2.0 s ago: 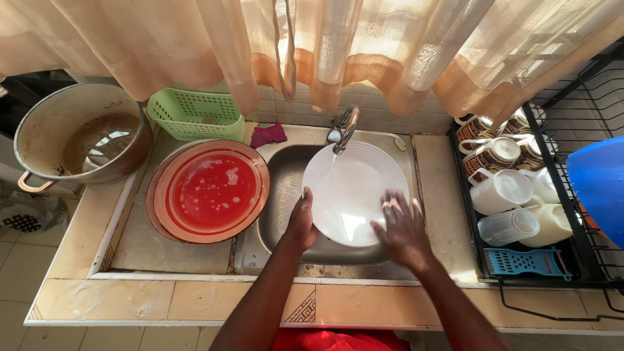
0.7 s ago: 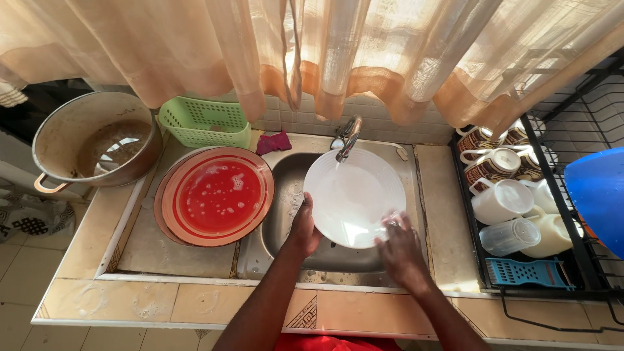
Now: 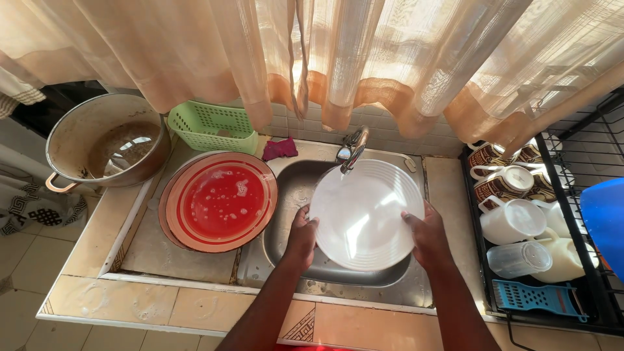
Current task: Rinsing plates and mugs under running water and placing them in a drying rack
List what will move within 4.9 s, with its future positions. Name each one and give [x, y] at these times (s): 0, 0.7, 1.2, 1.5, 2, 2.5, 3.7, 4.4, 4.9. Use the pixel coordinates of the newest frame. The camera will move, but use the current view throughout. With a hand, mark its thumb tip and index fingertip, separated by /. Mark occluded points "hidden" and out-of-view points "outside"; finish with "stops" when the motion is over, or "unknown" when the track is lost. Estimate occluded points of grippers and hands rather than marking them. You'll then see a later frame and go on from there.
white ribbed plate: [367, 214] [370, 226] [365, 205] [362, 213] [344, 217] [346, 215] [340, 217] [347, 208] [374, 200]
left hand: [316, 218]/[312, 206] [321, 199]/[338, 193] [314, 196]/[328, 190] [312, 202]/[321, 200] [308, 207]/[318, 207] [311, 206]/[323, 207] [317, 207]/[332, 208] [304, 198]/[314, 197] [328, 191]/[322, 178]
right hand: [399, 214]/[407, 198] [405, 260]/[370, 245] [343, 254]/[334, 226] [323, 199]/[328, 178] [328, 172]/[343, 179] [326, 187]/[331, 166] [344, 184]/[348, 175] [379, 178]/[373, 187] [423, 194]/[415, 194]

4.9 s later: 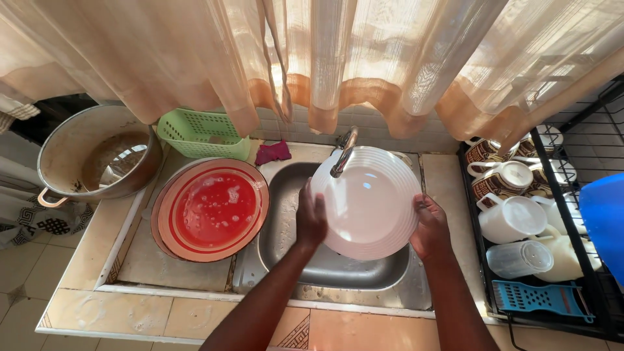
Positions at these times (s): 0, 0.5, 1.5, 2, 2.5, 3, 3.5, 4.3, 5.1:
white ribbed plate: [367, 203] [353, 204] [352, 222] [336, 206] [339, 206] [329, 215] [344, 220] [356, 225] [353, 217]
left hand: [318, 195]/[313, 182] [392, 221]/[392, 192] [309, 191]/[324, 191] [289, 209]/[305, 199] [294, 204]/[315, 202] [288, 212]/[305, 206] [291, 208]/[306, 203] [301, 208]/[312, 203] [301, 205]/[312, 212]
right hand: [417, 195]/[409, 194] [403, 203]/[396, 207] [389, 182]/[383, 193] [354, 204]/[375, 186] [302, 216]/[302, 187] [330, 171]/[340, 160] [381, 194]/[375, 191] [402, 208]/[397, 207] [396, 206]/[392, 194]

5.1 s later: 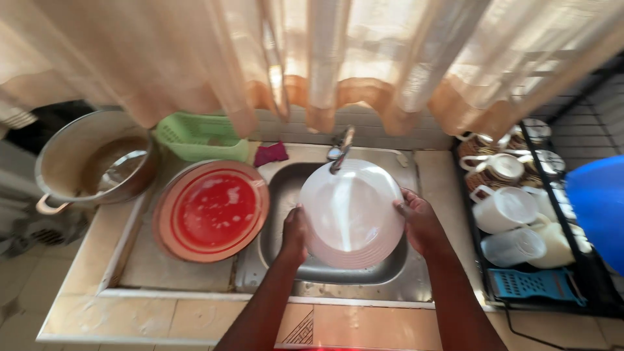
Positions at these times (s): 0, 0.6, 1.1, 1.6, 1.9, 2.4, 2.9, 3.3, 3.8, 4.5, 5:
white ribbed plate: [351, 214] [371, 242] [402, 260] outside hidden outside outside outside [557, 89] stops
red plate with peach rim: [215, 211] [215, 211] [215, 211] [215, 211] [215, 211] [215, 211] [215, 211] [215, 211] [215, 211] [224, 209] [246, 213]
left hand: [300, 204]/[310, 210] [338, 222]/[351, 230] [364, 228]/[384, 241] [504, 102]/[508, 94] [516, 37]/[504, 26] [501, 118]/[499, 124] [409, 250]/[416, 256] [377, 277]/[385, 279] [284, 264]/[291, 263] [196, 256]/[170, 246] [183, 246]/[182, 244]
right hand: [392, 201]/[388, 190] [413, 262]/[404, 221] [486, 246]/[447, 239] outside outside outside outside outside unknown

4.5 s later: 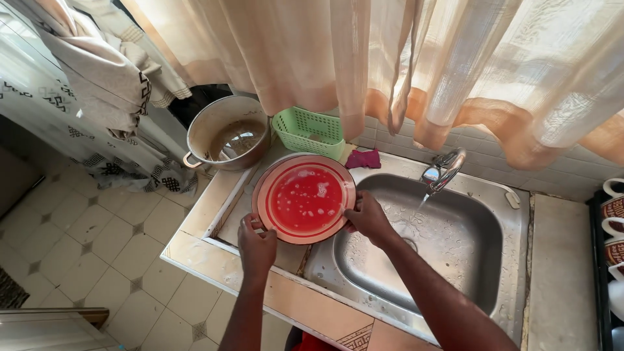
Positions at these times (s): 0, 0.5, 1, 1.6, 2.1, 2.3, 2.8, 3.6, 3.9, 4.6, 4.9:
red plate with peach rim: [306, 199] [324, 208] [420, 250] [455, 243] [430, 236] [422, 232] [436, 220] [440, 242] [416, 236] [415, 217] [436, 222]
left hand: [274, 232]/[257, 216] [269, 220]/[268, 218] [333, 238]/[338, 240] [360, 237]/[368, 244] [357, 237]/[366, 244] [355, 236]/[367, 247] [349, 240]/[364, 252] [363, 251]/[372, 261] [355, 246]/[366, 247] [366, 240]/[366, 224] [387, 239]/[388, 227]
right hand: [346, 212]/[353, 199] [367, 229]/[372, 213] [462, 288]/[467, 277] [489, 290]/[498, 282] [465, 279]/[472, 262] [457, 272]/[462, 256] [473, 266]/[484, 252] [479, 283]/[484, 274] [455, 274]/[456, 267] [459, 250]/[467, 226] [466, 253]/[479, 230]

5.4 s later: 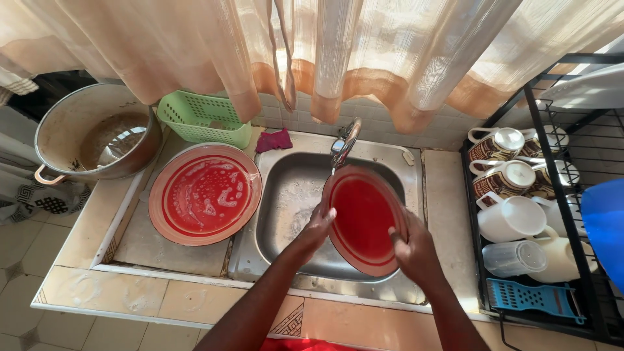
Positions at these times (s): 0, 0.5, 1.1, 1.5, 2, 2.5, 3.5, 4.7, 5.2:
red plate with peach rim: [365, 221] [358, 219] [354, 203] [347, 210] [332, 213] [335, 214] [352, 199] [345, 219] [351, 220]
left hand: [333, 207]/[328, 193] [325, 191]/[340, 191] [315, 199]/[328, 197] [310, 203]/[319, 201] [299, 213]/[307, 209] [306, 213]/[313, 210] [305, 191]/[301, 185] [315, 168]/[314, 188] [320, 202]/[327, 204]
right hand: [387, 229]/[388, 204] [379, 250]/[350, 229] [332, 249]/[323, 222] [322, 193]/[326, 174] [324, 174]/[333, 164] [336, 171]/[344, 172] [398, 193]/[389, 190] [387, 194]/[380, 196] [354, 165]/[359, 165]

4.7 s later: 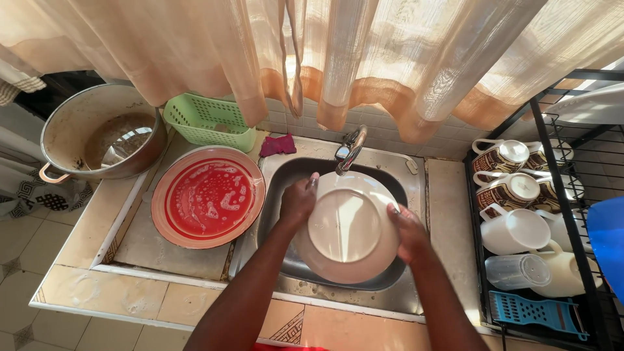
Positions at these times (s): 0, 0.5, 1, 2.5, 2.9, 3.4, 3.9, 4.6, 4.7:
red plate with peach rim: [346, 226] [352, 228] [341, 221] [356, 207] [357, 235] [347, 213] [341, 211] [350, 209] [348, 214]
left hand: [317, 174]/[315, 194] [321, 208]/[328, 210] [309, 210]/[316, 213] [298, 196]/[313, 202] [308, 196]/[320, 210] [322, 206]/[323, 207] [314, 202]/[315, 203] [290, 194]/[322, 205] [296, 197]/[322, 206]
right hand: [388, 202]/[381, 204] [356, 172]/[361, 172] [328, 180]/[338, 167] [387, 197]/[384, 196] [376, 211]/[375, 205] [345, 165]/[353, 173] [351, 174]/[364, 167] [369, 222]/[388, 206] [369, 228]/[385, 211]

